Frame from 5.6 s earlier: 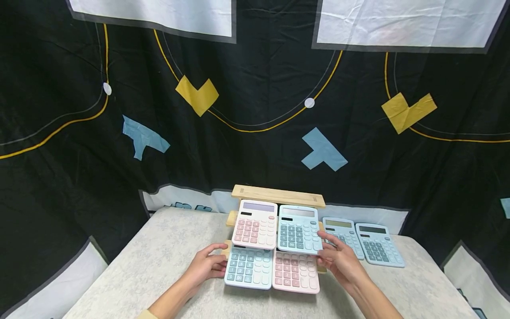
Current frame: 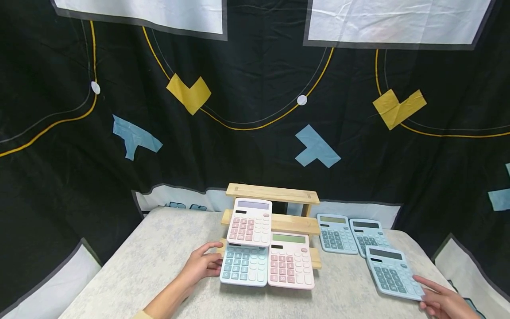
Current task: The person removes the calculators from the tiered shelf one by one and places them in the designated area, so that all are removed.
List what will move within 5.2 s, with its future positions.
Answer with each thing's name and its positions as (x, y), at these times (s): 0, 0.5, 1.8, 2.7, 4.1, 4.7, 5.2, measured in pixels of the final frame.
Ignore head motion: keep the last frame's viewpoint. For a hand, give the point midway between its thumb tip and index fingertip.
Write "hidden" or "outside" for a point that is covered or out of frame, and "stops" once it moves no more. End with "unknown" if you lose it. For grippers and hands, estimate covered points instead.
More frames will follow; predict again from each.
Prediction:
right hand: (405, 286) (406, 281) (410, 283) (403, 268) (356, 247) (335, 243) (319, 240)

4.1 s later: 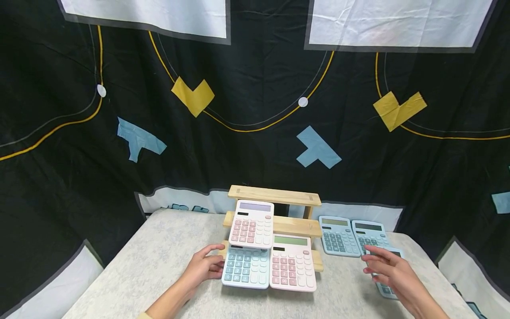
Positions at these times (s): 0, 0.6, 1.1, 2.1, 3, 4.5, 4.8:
right hand: (358, 250) (337, 246) (321, 242) (291, 235) (272, 230) (263, 235) (264, 234)

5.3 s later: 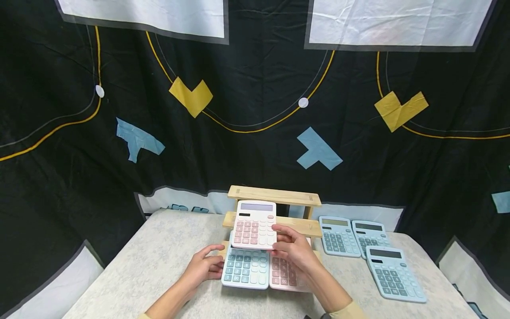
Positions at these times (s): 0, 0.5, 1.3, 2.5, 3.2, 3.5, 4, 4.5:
pink calculator with purple display: (255, 224) (265, 224) (290, 226) (330, 238) (351, 248) (356, 253) (355, 264) (352, 270)
right hand: (266, 235) (277, 236) (303, 238) (343, 249) (366, 260) (370, 264) (370, 275) (366, 280)

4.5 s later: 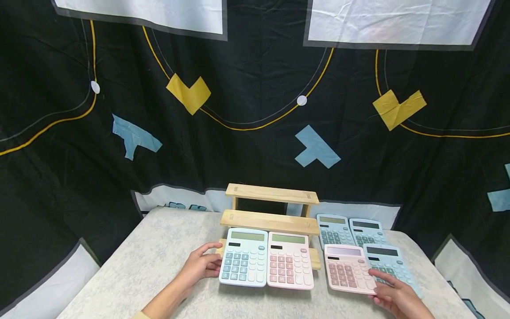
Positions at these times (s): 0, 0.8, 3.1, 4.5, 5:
right hand: (363, 278) (366, 280) (415, 292) (410, 290) (401, 282)

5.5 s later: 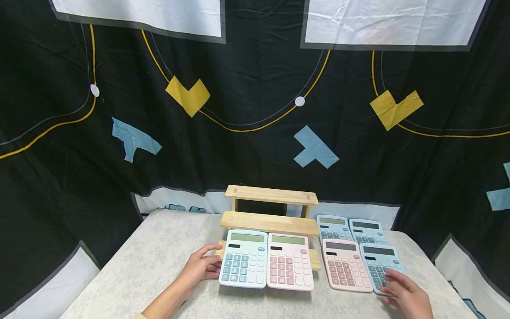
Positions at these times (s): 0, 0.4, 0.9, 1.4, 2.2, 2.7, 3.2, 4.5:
right hand: (380, 277) (362, 270) (345, 265) (336, 263) (318, 263) (309, 265) (304, 272) (305, 274)

